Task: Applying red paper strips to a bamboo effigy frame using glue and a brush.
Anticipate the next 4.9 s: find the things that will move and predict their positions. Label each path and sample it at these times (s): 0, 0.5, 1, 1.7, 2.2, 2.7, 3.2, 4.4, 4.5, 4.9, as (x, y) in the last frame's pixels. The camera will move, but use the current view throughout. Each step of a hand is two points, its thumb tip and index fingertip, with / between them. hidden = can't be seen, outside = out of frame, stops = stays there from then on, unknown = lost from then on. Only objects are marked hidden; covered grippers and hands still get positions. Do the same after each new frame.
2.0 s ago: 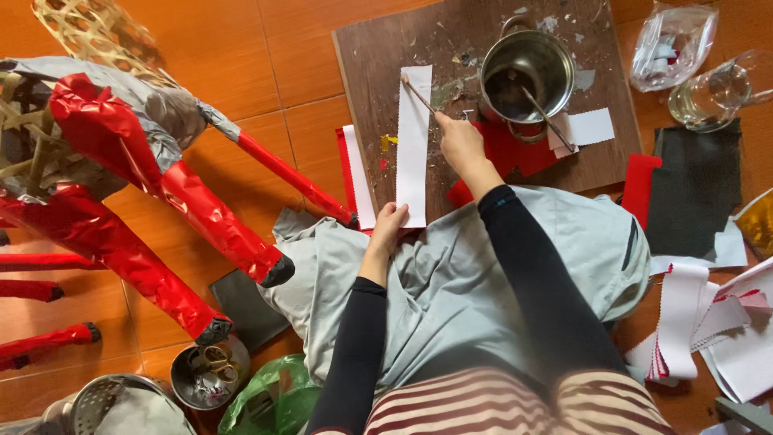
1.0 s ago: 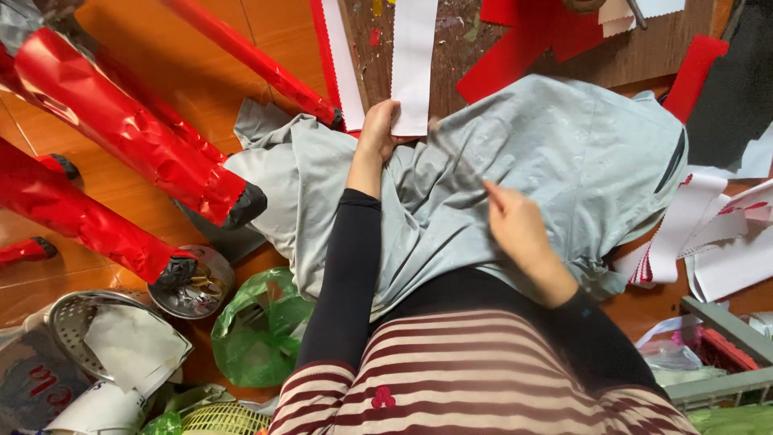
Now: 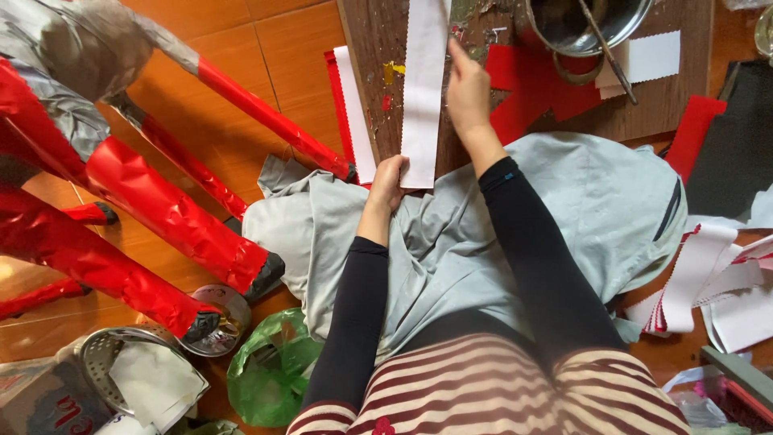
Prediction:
bamboo horse effigy with red legs: (60, 121) (60, 121) (60, 121) outside (79, 87) (105, 76) (98, 72) (75, 82) (86, 75) (70, 70)
red paper strip with white back: (424, 91) (426, 83) (415, 117) (441, 140) (309, 120) (231, 107) (220, 94) (110, 123) (117, 123) (101, 125)
wooden glue brush: (452, 30) (515, 41) (495, 94) stops
left hand: (405, 157)/(415, 159) (410, 157)/(421, 158) (399, 147)/(416, 151) (136, 159)/(144, 115) (236, 206)/(237, 169) (164, 149)/(220, 111) (127, 125)/(157, 90) (111, 136)/(113, 91) (122, 137)/(124, 98) (133, 118)/(134, 81)
right hand: (453, 61)/(451, 37) (514, 57)/(518, 30) (537, 127)/(482, 143) (497, 160)/(493, 124) (325, 121)/(309, 98) (243, 112)/(224, 94) (245, 91)/(221, 81) (137, 155)/(88, 137) (146, 159)/(109, 131) (115, 131)/(92, 120)

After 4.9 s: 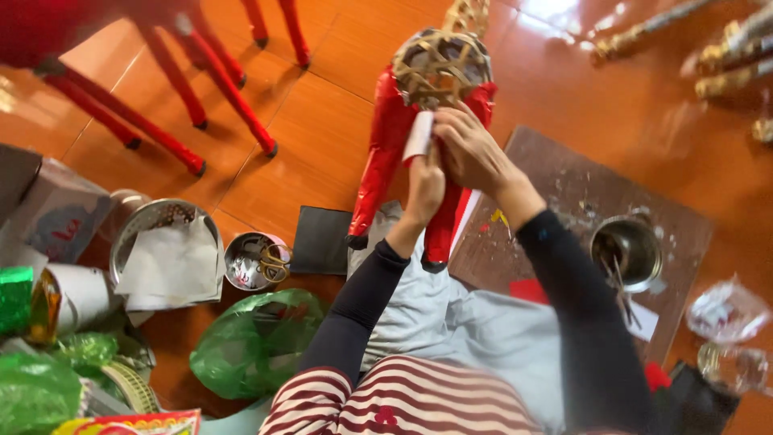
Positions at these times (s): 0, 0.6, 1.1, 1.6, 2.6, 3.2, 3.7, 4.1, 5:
bamboo horse effigy with red legs: (435, 103) (433, 90) (435, 85) (445, 96) (444, 98) (421, 96) (405, 91) (394, 96) (395, 112)
red paper strip with white back: (420, 133) (485, 116) (464, 115) (470, 122) (463, 133) hidden hidden hidden hidden
left hand: (434, 142)/(444, 126) (469, 151)/(479, 112) (465, 150)/(423, 110) (470, 157)/(431, 111) (484, 167)/(435, 117) (319, 221)/(350, 203) (364, 225)/(351, 183) (367, 223)/(353, 184) (364, 226)/(351, 192)
right hand: (438, 144)/(434, 131) (491, 132)/(487, 121) (482, 121)/(480, 113) (481, 120)/(491, 118) (458, 110)/(492, 90) (434, 242)/(440, 206) (423, 248)/(434, 207) (423, 243)/(430, 200) (424, 252)/(444, 204)

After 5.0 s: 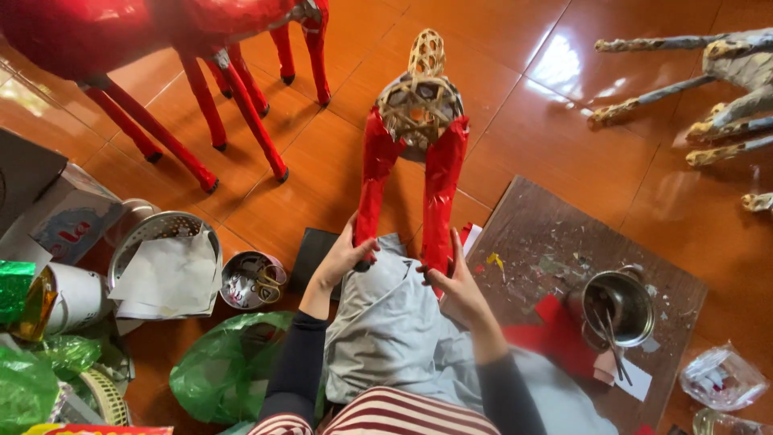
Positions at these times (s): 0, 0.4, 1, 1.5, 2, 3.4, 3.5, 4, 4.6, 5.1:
bamboo horse effigy with red legs: (417, 139) (405, 142) (431, 127) stops
stack of red and white paper strips: (469, 239) (469, 239) (469, 239) (469, 239) (468, 229) (518, 242) (519, 262) (503, 270) (527, 276) (534, 290)
left hand: (375, 241)/(365, 209) (314, 230)/(351, 231) (447, 324)/(447, 320) (439, 272)/(437, 262) (456, 241)/(448, 229) (496, 249)/(490, 245) (503, 266)/(494, 261) (481, 265)/(488, 263) (512, 288)/(516, 275) (502, 318)/(512, 276)
right hand: (429, 273)/(452, 230) (464, 288)/(469, 267) (442, 359)/(440, 346) (558, 345)/(567, 339) (584, 384)/(583, 385) (560, 331)/(555, 325) (533, 309)/(535, 294) (507, 285)/(511, 279) (509, 294)/(531, 275) (524, 297)/(533, 282)

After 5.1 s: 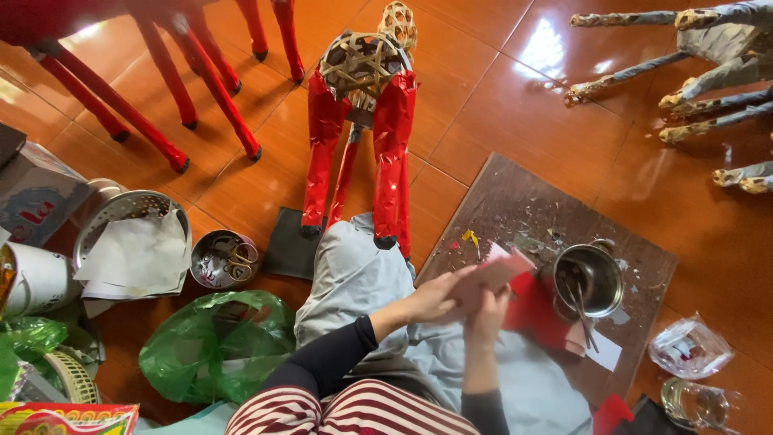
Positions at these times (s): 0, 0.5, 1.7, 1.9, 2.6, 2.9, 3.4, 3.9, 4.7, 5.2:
stack of red and white paper strips: (489, 278) (472, 289) (476, 298) (481, 293) (433, 246) (433, 245) (436, 240) (428, 239) (426, 227) (434, 242)
red paper strip with white back: hidden hidden hidden hidden hidden hidden hidden (440, 229) (439, 244) (462, 273)
wooden glue brush: (582, 314) (582, 314) (582, 314) (582, 314) (582, 314) (582, 314) (582, 314) (582, 314) (575, 306) (562, 299)
wooden glue brush: (581, 319) (581, 319) (581, 319) (581, 319) (581, 319) (581, 319) (581, 319) (581, 319) (569, 307) (556, 299)
left hand: (463, 308)/(473, 265) (448, 315)/(458, 282) (434, 320)/(448, 307) (440, 307)/(448, 293) (429, 275)/(426, 260) (427, 274)/(426, 258) (421, 267)/(420, 249) (412, 260)/(414, 252) (426, 268)/(426, 257) (443, 301)/(451, 286)
right hand: (486, 287)/(496, 271) (482, 288)/(492, 274) (522, 287)/(536, 274) (545, 290)/(559, 280) (511, 324)/(509, 315) (431, 341)/(428, 337) (401, 370)/(403, 376) (417, 375)/(420, 377) (564, 327)/(582, 316) (564, 321)/(565, 307)

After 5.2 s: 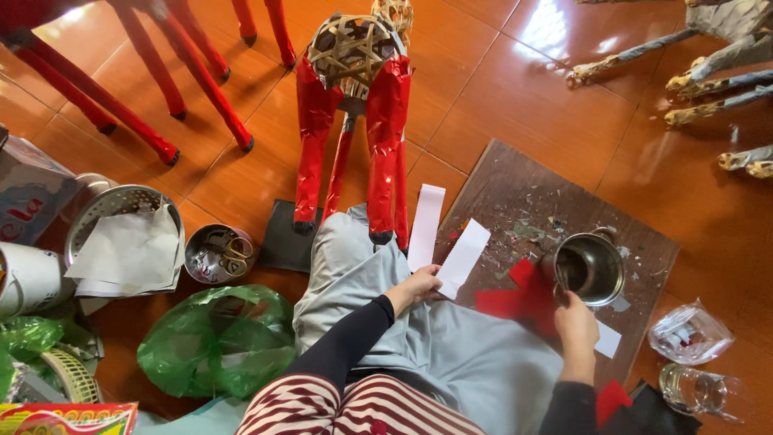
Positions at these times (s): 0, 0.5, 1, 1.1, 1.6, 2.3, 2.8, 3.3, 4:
red paper strip with white back: (463, 257) (469, 265) (471, 264) (470, 265) (477, 254) (478, 251) (466, 261) (466, 270) (469, 258)
wooden glue brush: (564, 284) (568, 300) (493, 276) (495, 262) (474, 308) (507, 305) (496, 244) (489, 263) (572, 310)
wooden glue brush: (558, 284) (562, 298) (490, 276) (491, 262) (469, 307) (504, 306) (492, 245) (486, 265) (568, 310)
left hand: (443, 285)/(451, 270) (457, 285)/(457, 286) (457, 284)/(461, 286) (454, 285)/(458, 287) (456, 277)/(459, 282) (458, 274)/(465, 279) (448, 282)/(452, 284) (454, 289)/(455, 291) (466, 267)/(473, 273)
right hand: (565, 305)/(567, 291) (548, 338)/(552, 328) (493, 326)/(499, 301) (491, 314)/(499, 286) (461, 363)/(473, 342) (497, 364)/(503, 342) (478, 290)/(487, 270) (480, 298)/(487, 284) (547, 356)/(562, 339)

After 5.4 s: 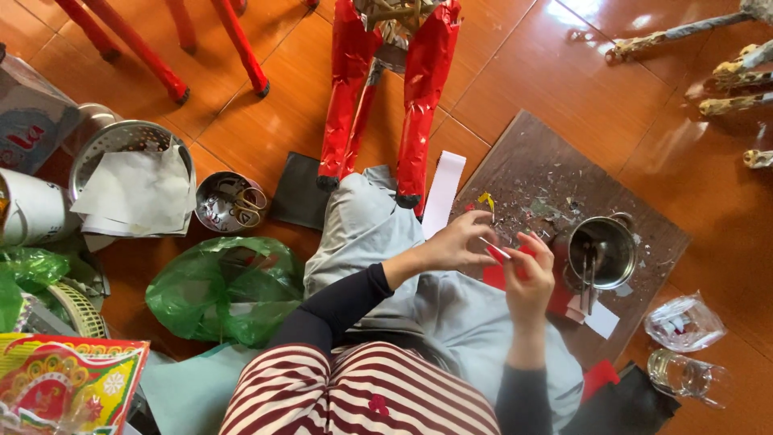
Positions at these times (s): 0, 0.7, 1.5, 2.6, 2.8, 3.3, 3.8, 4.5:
bamboo horse effigy with red legs: (393, 42) (393, 42) (393, 42) (395, 63) (396, 68) (396, 66) (388, 42) (372, 54)
stack of red and white paper strips: (443, 193) (443, 193) (443, 193) (443, 193) (443, 193) (443, 193) (443, 193) (430, 212)
red paper strip with white back: (498, 250) (405, 97) (394, 85) (390, 96) (391, 102) (393, 95) (387, 45) (371, 69)
left hand: (489, 252)/(492, 229) (322, 77)/(328, 79) (324, 55)/(331, 58) (327, 53)/(361, 64) (330, 61)/(360, 69) (331, 47)/(362, 60) (315, 43)/(348, 57) (420, 249)/(425, 256)
right hand: (508, 258)/(507, 248) (478, 88)/(467, 88) (457, 71)/(448, 84) (454, 87)/(456, 63) (459, 84)/(451, 60) (461, 91)/(441, 72) (471, 118)/(457, 115) (433, 254)/(434, 244)

